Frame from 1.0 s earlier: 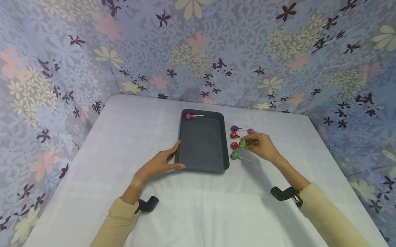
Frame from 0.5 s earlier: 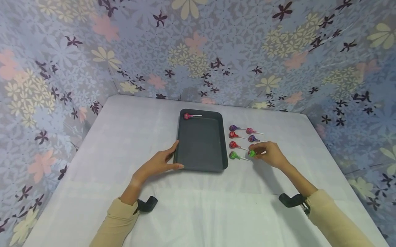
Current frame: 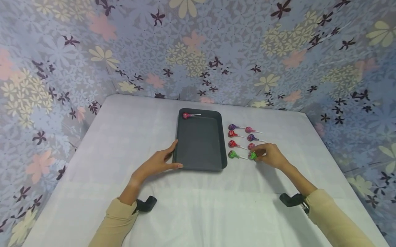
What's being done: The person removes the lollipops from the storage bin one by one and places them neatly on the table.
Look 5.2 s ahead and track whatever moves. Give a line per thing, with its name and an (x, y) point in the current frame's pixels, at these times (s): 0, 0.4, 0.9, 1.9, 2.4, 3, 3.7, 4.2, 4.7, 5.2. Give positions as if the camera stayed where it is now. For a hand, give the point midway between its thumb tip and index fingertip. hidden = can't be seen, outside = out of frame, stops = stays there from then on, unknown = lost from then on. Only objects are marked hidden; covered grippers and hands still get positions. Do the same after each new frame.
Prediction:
pink lollipop: (187, 115) (187, 115) (187, 115) (187, 115) (187, 115) (187, 115) (184, 117) (185, 118) (188, 120) (194, 124)
right hand: (258, 155) (257, 155) (259, 154) (225, 127) (204, 117) (194, 114) (191, 116) (192, 117) (195, 119) (200, 123)

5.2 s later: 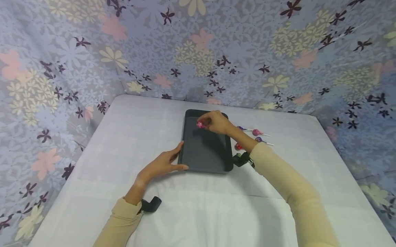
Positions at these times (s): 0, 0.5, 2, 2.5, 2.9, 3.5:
pink lollipop: (200, 125) (216, 135) (252, 168) stops
right hand: (206, 124) (222, 134) (258, 166) (260, 167) stops

